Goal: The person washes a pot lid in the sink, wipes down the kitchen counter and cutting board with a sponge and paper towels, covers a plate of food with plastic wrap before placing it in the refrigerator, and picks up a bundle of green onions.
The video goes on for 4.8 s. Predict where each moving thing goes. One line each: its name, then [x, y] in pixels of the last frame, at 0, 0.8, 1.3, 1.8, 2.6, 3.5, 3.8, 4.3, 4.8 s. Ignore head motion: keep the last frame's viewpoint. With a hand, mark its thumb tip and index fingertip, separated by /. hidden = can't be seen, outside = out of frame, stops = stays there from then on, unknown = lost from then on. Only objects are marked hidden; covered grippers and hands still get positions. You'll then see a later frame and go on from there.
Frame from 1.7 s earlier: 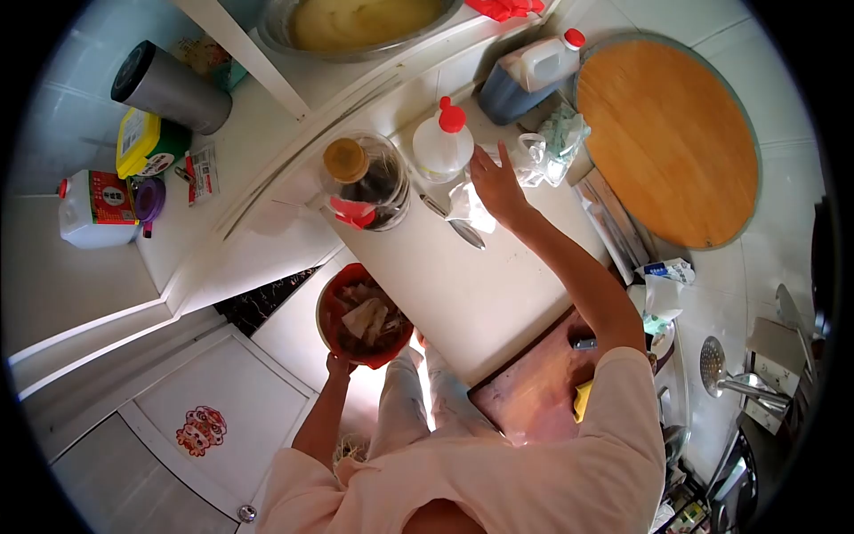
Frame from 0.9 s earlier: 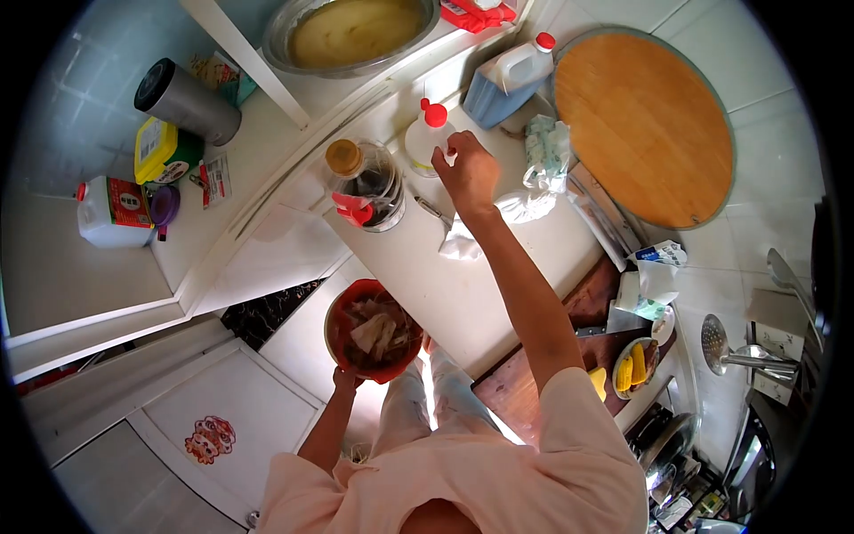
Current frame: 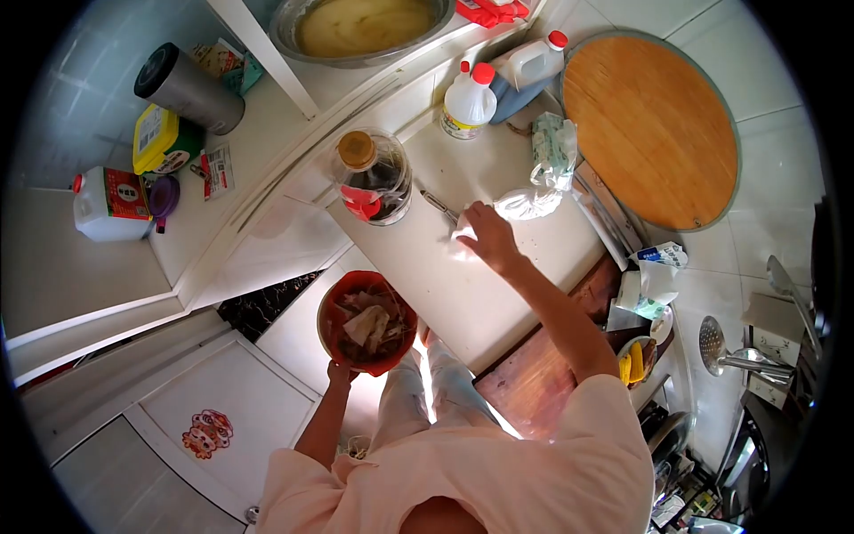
red waste bin: [367, 323] [368, 327] [369, 326] [371, 326] [375, 329] [379, 329] [378, 331] [379, 328] [378, 336]
small metal knife: [439, 206] [439, 206] [439, 206] [439, 206] [439, 206] [472, 280] [587, 219] hidden hidden
crumpled white tissue: [463, 240] [475, 219] [528, 215] [528, 215] [490, 275] [510, 237] [510, 237] [461, 262] [563, 264]
small white paper scrap: hidden hidden [439, 187] hidden hidden [494, 291] [494, 291] [494, 291] hidden
right hand: [465, 231]/[466, 215] [473, 212]/[465, 201] [449, 204]/[439, 198] [545, 235]/[542, 223] [509, 264]/[508, 259] [472, 264]/[468, 263] [581, 234]/[585, 226] [466, 265]/[466, 258] [549, 275]/[550, 264]

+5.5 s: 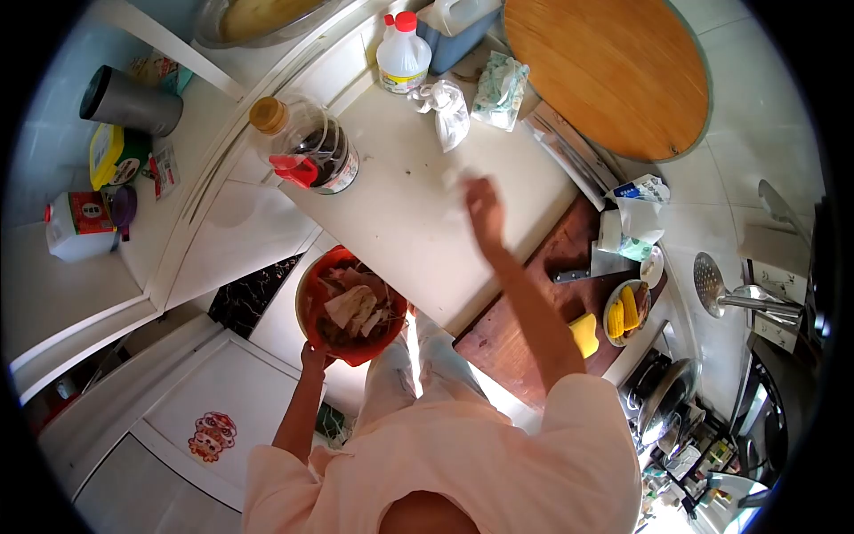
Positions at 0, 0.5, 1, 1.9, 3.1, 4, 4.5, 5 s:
red waste bin: [351, 306] [338, 295] [337, 291] [332, 292] [346, 301] [342, 303] [336, 304] [345, 304]
crumpled white tissue: [459, 183] [373, 257] [366, 219] [352, 213] [421, 229] [334, 212] [345, 222] [369, 274]
right hand: [469, 193]/[463, 187] [386, 235]/[376, 230] [366, 221]/[358, 213] [357, 220]/[350, 211] [436, 248]/[431, 230] [349, 230]/[339, 208] [360, 253]/[347, 228] [382, 278]/[373, 261]

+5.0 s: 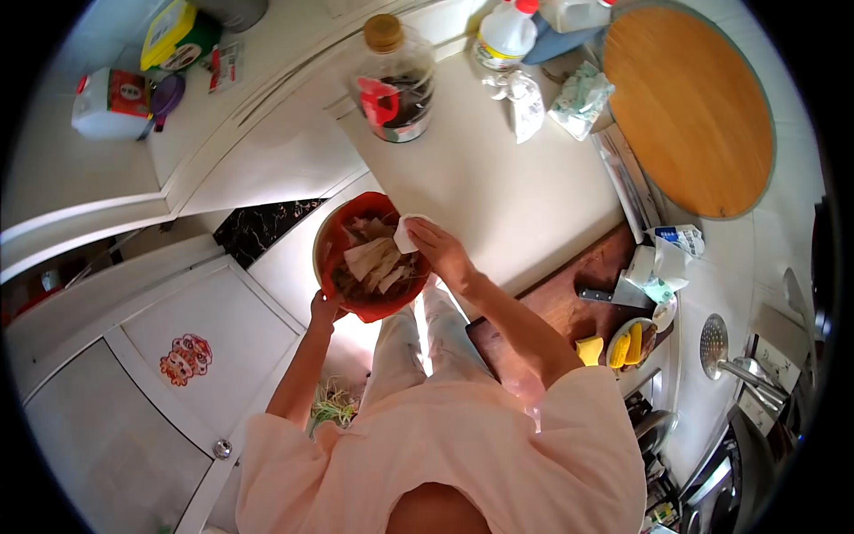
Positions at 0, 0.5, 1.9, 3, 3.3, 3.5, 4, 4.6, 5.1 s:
red waste bin: [372, 258] [384, 267] [376, 286] [361, 211] stops
crumpled white tissue: [408, 234] [464, 276] [370, 284] hidden hidden hidden hidden hidden hidden
left hand: [341, 293]/[336, 287] [343, 299]/[337, 290] [340, 302]/[337, 293] [342, 232]/[337, 231] [381, 227]/[389, 216] [408, 212]/[415, 203] [411, 204]/[415, 199] [352, 230]/[352, 226] [405, 197]/[408, 192]
right hand: [422, 241]/[416, 221] [468, 297]/[463, 274] [370, 305]/[371, 292] [396, 352]/[405, 337] [397, 351]/[405, 336] [397, 354]/[405, 339] [400, 355]/[408, 341] [389, 353]/[397, 341] [391, 352]/[398, 338]

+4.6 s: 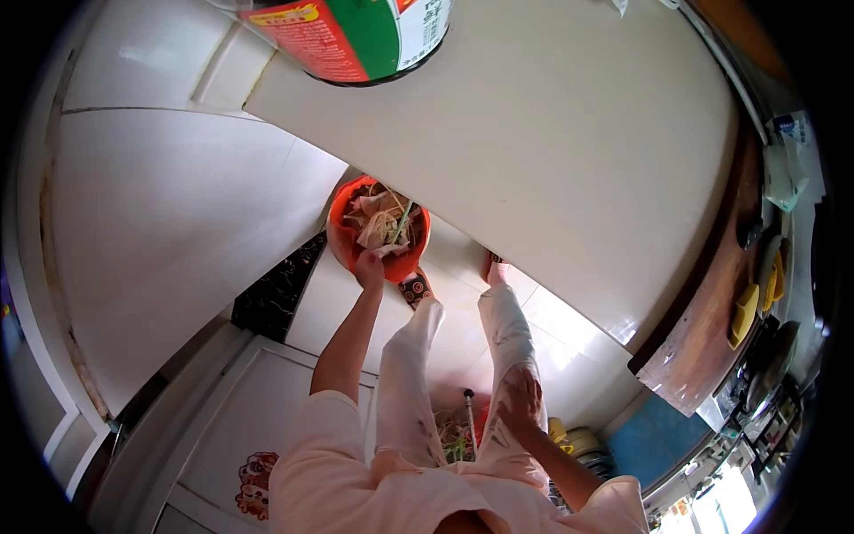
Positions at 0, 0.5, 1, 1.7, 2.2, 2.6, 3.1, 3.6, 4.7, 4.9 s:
red waste bin: [379, 228] [379, 228] [379, 228] [378, 227] [383, 248] stops
large soy sauce bottle with red handle: [354, 35] [354, 35] [354, 35] [354, 35] [354, 35] [354, 35] outside [778, 184] [791, 213] [791, 213]
left hand: [378, 256]/[376, 252] [428, 184]/[429, 175] [374, 231]/[372, 226] [377, 263]/[365, 235] [404, 360]/[383, 335] [360, 437]/[354, 426] [321, 508]/[323, 498] unknown
right hand: [502, 406]/[506, 386] [504, 403]/[507, 382] [509, 401]/[511, 383] [518, 397]/[519, 377] [517, 411]/[524, 389] unknown

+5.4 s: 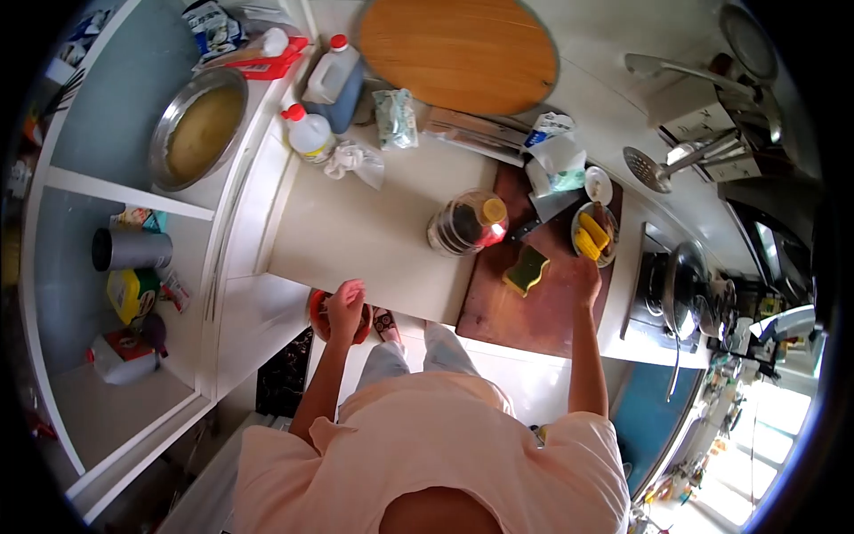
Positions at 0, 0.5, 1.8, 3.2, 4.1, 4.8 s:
knotted white plastic bag: [355, 162] [355, 162] [355, 162] [368, 168] [399, 111] [399, 111]
left hand: [361, 291]/[359, 282] [362, 213]/[351, 189] [403, 146]/[394, 128] [353, 169]/[359, 144] [366, 229]/[361, 215] [367, 293]/[365, 284]
right hand: [578, 263]/[577, 259] [491, 294]/[488, 293] [508, 323]/[505, 323] [455, 336]/[452, 334] [474, 324]/[472, 317] [551, 164]/[557, 158]

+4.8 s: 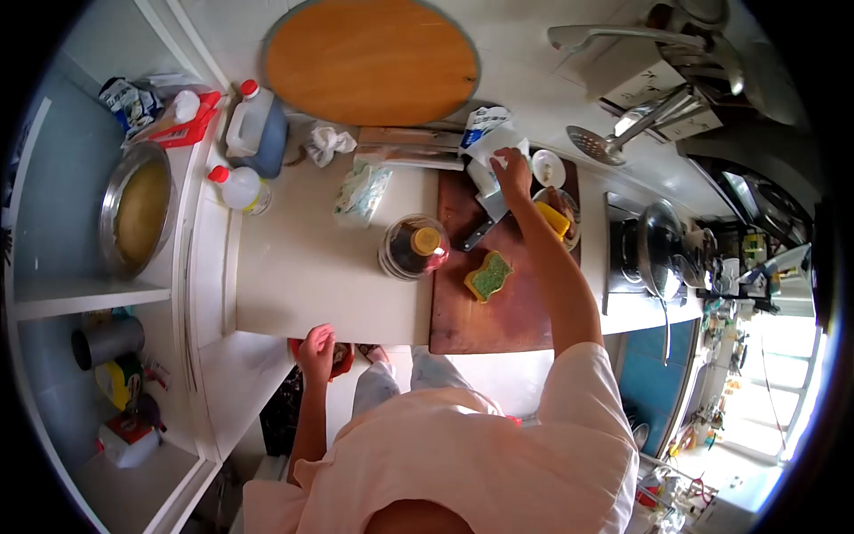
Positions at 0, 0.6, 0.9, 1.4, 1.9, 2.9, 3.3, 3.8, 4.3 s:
white paper towel sheet: [495, 144] [517, 131] [529, 125] [456, 305] [344, 318] [264, 245] [259, 313] [281, 227] [267, 318]
left hand: [332, 335]/[328, 326] [353, 335]/[351, 327] [357, 336]/[354, 329] [342, 350]/[340, 344] [312, 379]/[308, 372] [297, 404]/[294, 399] [298, 405]/[294, 400] [301, 406]/[298, 401] [275, 323]/[254, 308]
right hand: [491, 162]/[497, 154] [522, 134]/[520, 138] [535, 137]/[532, 139] [472, 311]/[468, 299] [345, 342]/[329, 324] [255, 263]/[246, 241] [262, 331]/[245, 320] [273, 245]/[269, 221] [267, 309]/[256, 297]

